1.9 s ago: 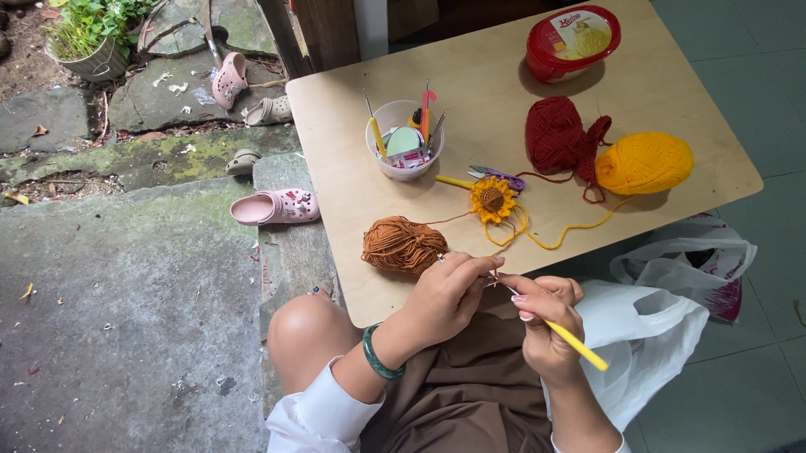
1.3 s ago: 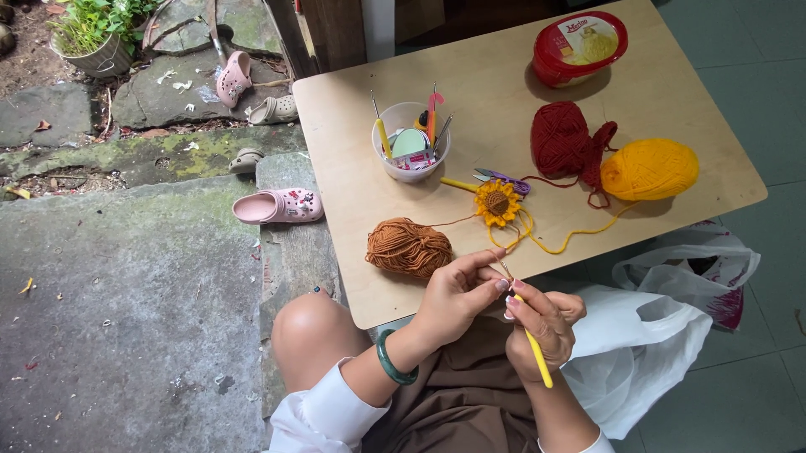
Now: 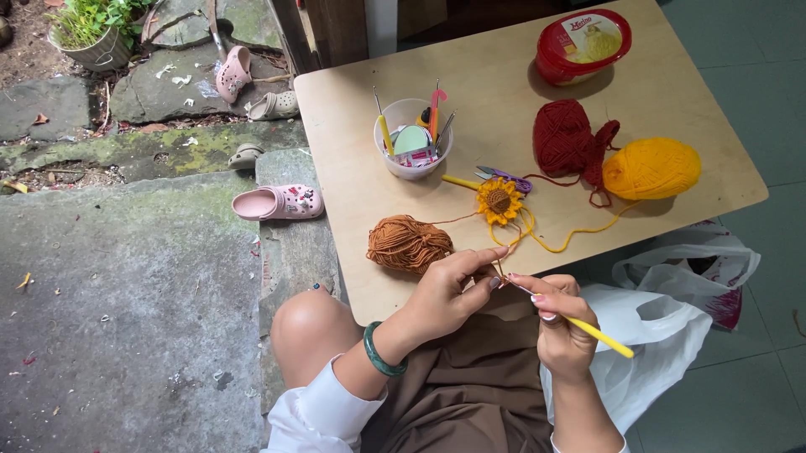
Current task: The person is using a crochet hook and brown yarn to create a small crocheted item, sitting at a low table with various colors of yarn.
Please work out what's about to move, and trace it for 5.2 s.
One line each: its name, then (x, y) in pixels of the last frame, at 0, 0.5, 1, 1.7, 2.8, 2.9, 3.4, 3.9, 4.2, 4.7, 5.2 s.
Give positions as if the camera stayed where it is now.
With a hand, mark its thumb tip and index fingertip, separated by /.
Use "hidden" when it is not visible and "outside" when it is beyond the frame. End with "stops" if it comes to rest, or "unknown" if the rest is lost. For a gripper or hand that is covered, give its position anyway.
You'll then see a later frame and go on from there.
yellow-handled crochet hook: (576, 322) (566, 321) (559, 329) (561, 311) (575, 293) (567, 296) (564, 306) (558, 308) (560, 305) stops
small brown crocheted piece: (501, 282) (505, 287) (510, 287) (507, 285) (505, 301) (502, 296) (502, 286) (501, 279) stops
left hand: (486, 281)/(507, 250) (499, 286)/(512, 258) (502, 288)/(515, 263) (498, 286)/(507, 248) (498, 300)/(516, 272) (498, 294)/(512, 268) (493, 286)/(507, 257) stops
right hand: (546, 308)/(536, 307) (538, 311)/(533, 307) (530, 309)/(529, 309) (538, 306)/(537, 298) (564, 296)/(553, 292) (559, 298)/(552, 289) (539, 301)/(537, 295) (533, 302)/(530, 293) (535, 298)/(533, 289) (542, 295)/(537, 285) (542, 295)/(538, 284)

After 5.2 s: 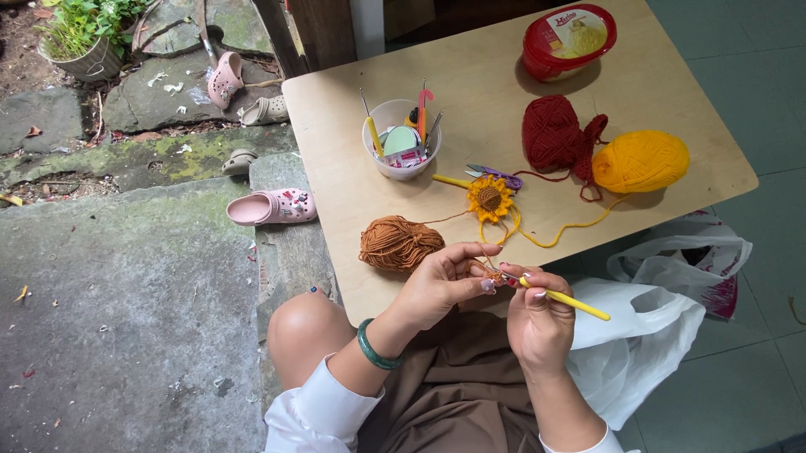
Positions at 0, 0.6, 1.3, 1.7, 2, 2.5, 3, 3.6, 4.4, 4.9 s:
yellow-handled crochet hook: (554, 296) (553, 290) (560, 303) (558, 297) (564, 301) (573, 321) (557, 335) (557, 329) (533, 334) (539, 332)
right hand: (534, 291)/(530, 281) (546, 288)/(536, 283) (542, 300)/(538, 295) (550, 295)/(544, 293) (550, 298)/(543, 294) (543, 313)/(533, 311) (527, 313)/(516, 313) (526, 306)/(516, 306) (515, 306)/(502, 301) (516, 305)/(509, 309)

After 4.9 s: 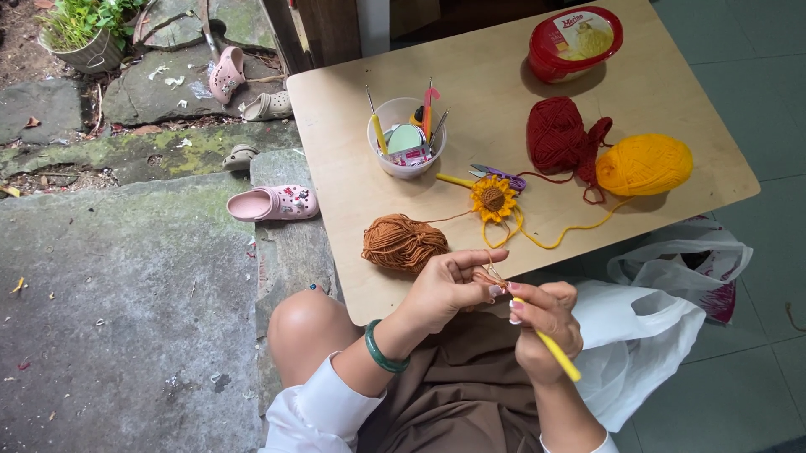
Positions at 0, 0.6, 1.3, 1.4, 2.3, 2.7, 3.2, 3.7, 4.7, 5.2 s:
yellow-handled crochet hook: (542, 333) (576, 304) (564, 314) (562, 318) (566, 320) (578, 319) (569, 297) (564, 304) (569, 338) (537, 338)
left hand: (495, 292)/(506, 253) (484, 290)/(502, 257) (497, 295)/(510, 265) (497, 293)/(509, 265) (501, 293)/(510, 257) (496, 295)/(510, 270) (498, 296)/(512, 273) (501, 296)/(512, 269) (490, 292)/(506, 265) (501, 290)/(505, 258)
right hand: (519, 305)/(511, 309) (554, 301)/(547, 294) (542, 309)/(537, 304) (538, 312)/(533, 305) (543, 316)/(544, 309) (556, 316)/(551, 310) (561, 300)/(556, 290) (546, 303)/(541, 294) (539, 320)/(534, 320) (526, 307)/(514, 311)

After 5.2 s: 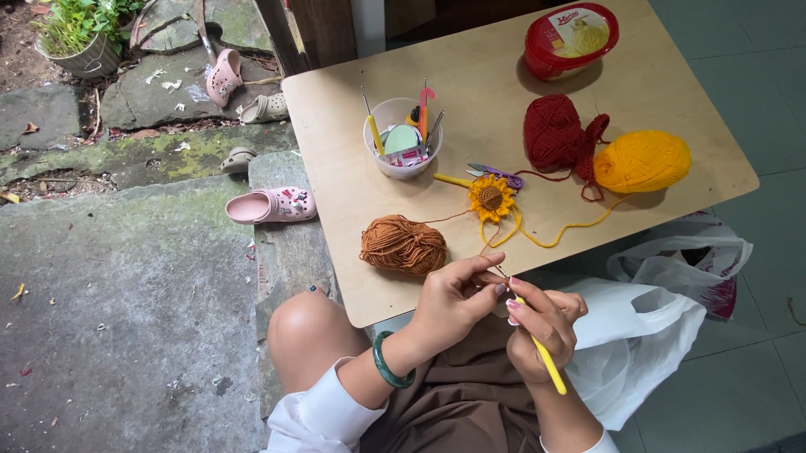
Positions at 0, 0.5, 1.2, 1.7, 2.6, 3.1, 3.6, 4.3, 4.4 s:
yellow-handled crochet hook: (535, 337) (573, 329) (558, 329) (545, 337) (563, 325) (583, 322) (582, 302) (572, 303) (574, 301)
small brown crocheted piece: (506, 288) (500, 290) (504, 292) (514, 299) (513, 299) (507, 297) stops
left hand: (499, 289)/(502, 257) (490, 289)/(502, 259) (498, 292)/(506, 264) (506, 297)/(511, 257) (505, 297)/(516, 261) (498, 296)/(511, 263) (501, 301)/(517, 273) stops
right hand: (524, 306)/(512, 310) (542, 312)/(535, 315) (530, 311)/(526, 314) (532, 315)/(522, 322) (541, 318)/(540, 315) (557, 317)/(556, 310) (572, 304)/(563, 297) (554, 304)/(544, 299) (558, 304)/(548, 299)

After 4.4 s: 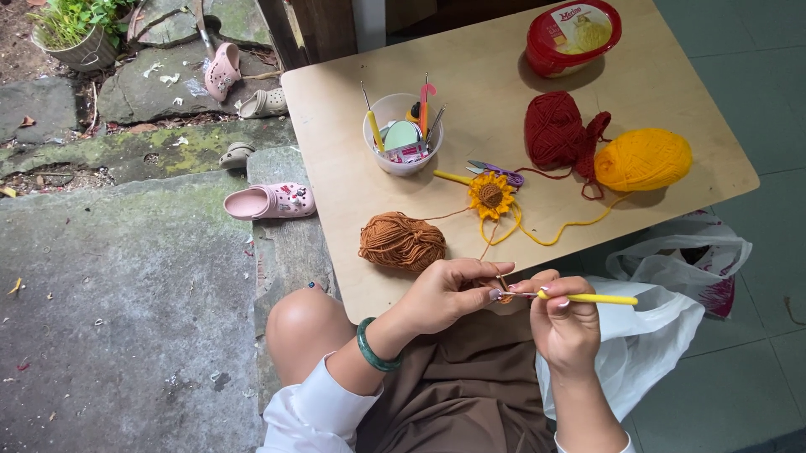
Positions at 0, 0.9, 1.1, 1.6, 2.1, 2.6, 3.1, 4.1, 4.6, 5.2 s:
yellow-handled crochet hook: (573, 297) (536, 327) (528, 331) (569, 328) (567, 310) (540, 338) (561, 318) (578, 300) (556, 305) (561, 292)
left hand: (498, 293)/(512, 269) (496, 280)/(504, 250) (500, 286)/(509, 252) (491, 287)/(503, 253) (496, 288)/(509, 257) (498, 291)/(513, 263) (497, 291)/(506, 252) (492, 302)/(516, 279) (494, 289)/(509, 263) (490, 277)/(507, 258)
right hand: (557, 300)/(547, 294) (515, 297)/(509, 296) (531, 301)/(505, 307) (539, 309)/(536, 320) (548, 307)/(542, 300) (522, 315)/(513, 316) (537, 309)/(536, 305) (565, 302)/(556, 299) (536, 302)/(534, 295) (553, 292)/(548, 289)

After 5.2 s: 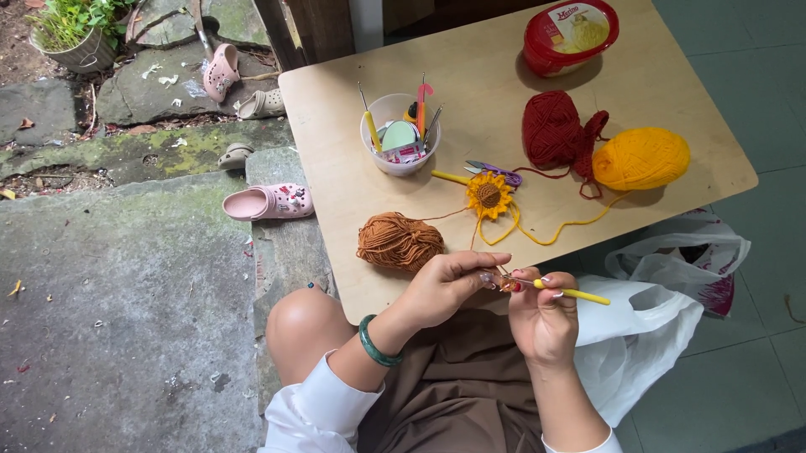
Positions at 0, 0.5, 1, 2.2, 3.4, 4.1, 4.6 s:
yellow-handled crochet hook: (560, 291) (559, 323) (562, 308) (557, 302) (565, 294) stops
left hand: (490, 276)/(507, 257) (504, 281)/(512, 273) (500, 289)/(513, 268) (496, 285)/(508, 267) (482, 284)/(501, 263) (488, 280)/(503, 262) (491, 274)/(503, 261)
right hand: (553, 291)/(548, 287) (530, 307)/(527, 306) (544, 301)/(542, 298) (542, 300)/(541, 297) (557, 294)/(548, 292) stops

